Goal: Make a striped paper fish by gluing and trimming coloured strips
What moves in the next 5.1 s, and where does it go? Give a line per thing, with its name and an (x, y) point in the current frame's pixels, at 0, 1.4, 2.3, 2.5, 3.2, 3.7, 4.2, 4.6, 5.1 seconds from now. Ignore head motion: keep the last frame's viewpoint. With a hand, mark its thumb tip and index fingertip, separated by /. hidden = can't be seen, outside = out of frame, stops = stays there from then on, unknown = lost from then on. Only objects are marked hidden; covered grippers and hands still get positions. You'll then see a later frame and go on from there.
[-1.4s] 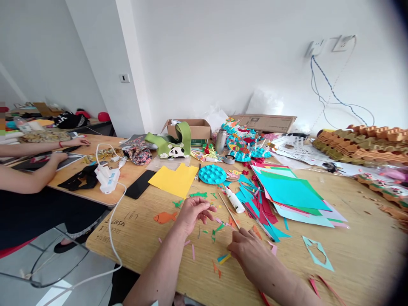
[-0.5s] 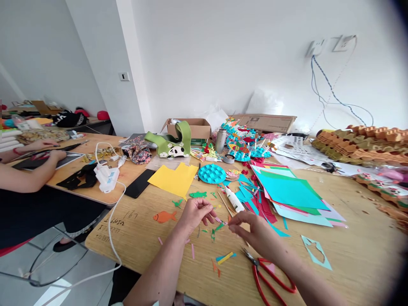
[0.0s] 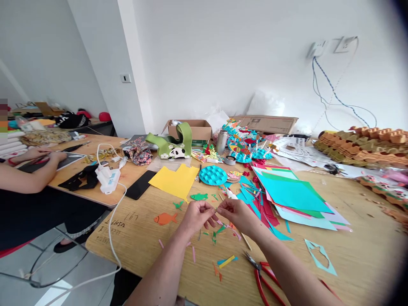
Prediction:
bunch of yellow and blue paper strips: (217, 218) (211, 207) (212, 205) (211, 202) (225, 213) (203, 249) (216, 237) (215, 235) (217, 227)
thin pink paper strip: (222, 224) hidden hidden hidden (186, 192) (189, 195) (191, 196) (194, 197) (194, 196)
left hand: (217, 209)/(216, 213) (213, 202)/(209, 207) (213, 202)/(209, 207) (202, 192)/(203, 199) (188, 193)/(187, 190) (187, 195)/(187, 189) (189, 195)/(189, 190) (191, 196)/(192, 191) (191, 197)/(194, 192)
right hand: (216, 209)/(220, 214) (212, 204)/(217, 210) (212, 202)/(219, 211) (214, 200)/(221, 209) (229, 211)/(230, 218) (210, 242)/(207, 249) (223, 231)/(222, 237) (222, 228)/(221, 235) (224, 224)/(223, 231)

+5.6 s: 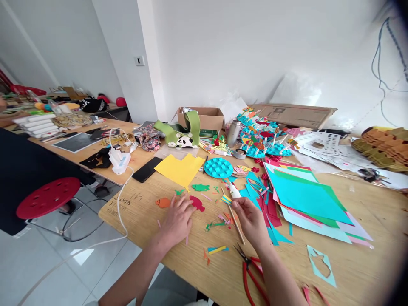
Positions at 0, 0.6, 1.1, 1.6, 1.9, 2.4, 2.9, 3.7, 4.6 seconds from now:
bunch of yellow and blue paper strips: (226, 200) (231, 198) (231, 198) (231, 198) (232, 198) (233, 197) (233, 197) (214, 221) (221, 203)
left hand: (188, 216)/(199, 209) (189, 215)/(201, 207) (191, 216)/(203, 210) (191, 215)/(203, 210) (191, 215)/(203, 209) (192, 215)/(203, 209) (191, 215)/(202, 209) (190, 212)/(200, 208) (185, 207)/(194, 203)
right hand: (232, 202)/(231, 206) (237, 199)/(237, 204) (237, 199)/(237, 204) (236, 199)/(236, 204) (238, 199)/(237, 204) (238, 198)/(238, 203) (239, 198)/(239, 203) (220, 219)/(219, 224) (224, 203)/(225, 212)

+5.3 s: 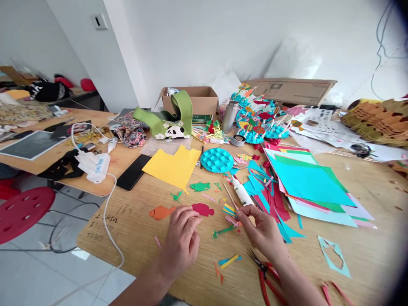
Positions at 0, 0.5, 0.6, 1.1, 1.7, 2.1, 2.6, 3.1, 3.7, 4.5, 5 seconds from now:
bunch of yellow and blue paper strips: (229, 210) (200, 205) (200, 204) (199, 212) (199, 213) (199, 215) (199, 215) (197, 220) (199, 218) (199, 224) (199, 224)
left hand: (190, 229)/(204, 220) (186, 200)/(196, 194) (186, 197)/(196, 192) (184, 204)/(197, 203) (187, 208)/(198, 208) (187, 206)/(198, 205) (189, 204)/(197, 202) (188, 207)/(197, 205) (187, 207)/(197, 205) (192, 219)/(200, 226) (191, 214)/(200, 218)
right hand: (235, 211)/(236, 219) (206, 201)/(210, 212) (206, 199)/(209, 207) (206, 209)/(209, 216) (205, 211)/(206, 220) (205, 212)/(207, 220) (204, 210)/(207, 217) (202, 217)/(203, 224) (210, 213)/(212, 220) (211, 223)/(208, 230) (211, 220)/(208, 230)

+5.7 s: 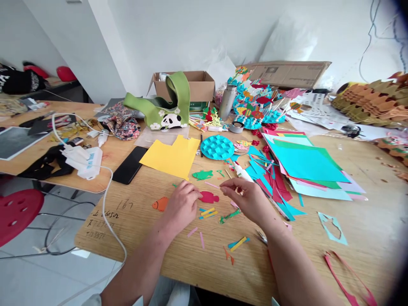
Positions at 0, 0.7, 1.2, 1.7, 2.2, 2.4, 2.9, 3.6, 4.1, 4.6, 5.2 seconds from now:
white glue bottle: (243, 174) (245, 177) (258, 164) (236, 176) (224, 183) (225, 184) (216, 189) (216, 187) (218, 187) (227, 182) (216, 187)
left hand: (191, 199)/(204, 199) (187, 193)/(199, 191) (192, 197)/(204, 193) (214, 213)/(213, 200) (215, 219)/(213, 203) stops
right hand: (222, 188)/(219, 190) (245, 179)/(249, 176) (256, 167)/(261, 160) (243, 171)/(241, 167) (221, 183)/(223, 178) (220, 184)/(223, 179) (211, 194)/(213, 178) (213, 191)/(216, 175) (215, 189)/(220, 180) (218, 183)/(225, 176) (210, 190)/(215, 181)

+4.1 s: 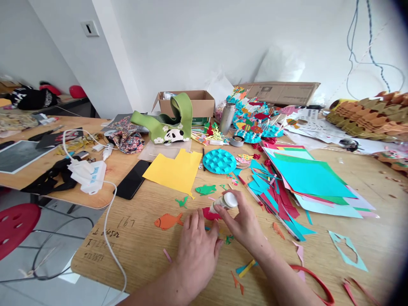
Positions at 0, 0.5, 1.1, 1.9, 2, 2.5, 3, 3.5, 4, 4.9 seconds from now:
white glue bottle: (224, 203) (232, 199) (221, 203) (221, 203) (220, 203) (225, 203) (222, 202) stops

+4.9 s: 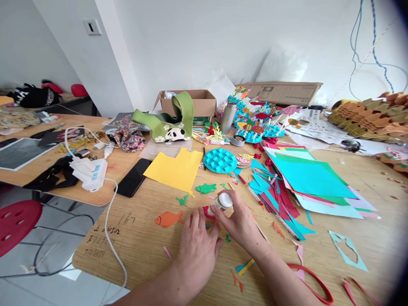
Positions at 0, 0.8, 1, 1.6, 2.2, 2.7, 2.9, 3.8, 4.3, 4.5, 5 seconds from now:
white glue bottle: (221, 202) (224, 200) (222, 201) (230, 197) (229, 198) (220, 200) (221, 200) (231, 196) stops
right hand: (215, 205)/(220, 198) (214, 205)/(218, 198) (214, 204)/(218, 198) (220, 199)/(226, 195) (219, 201)/(224, 195) (214, 203)/(218, 194) (214, 203)/(218, 195) (221, 198)/(228, 193) (220, 200)/(225, 195) stops

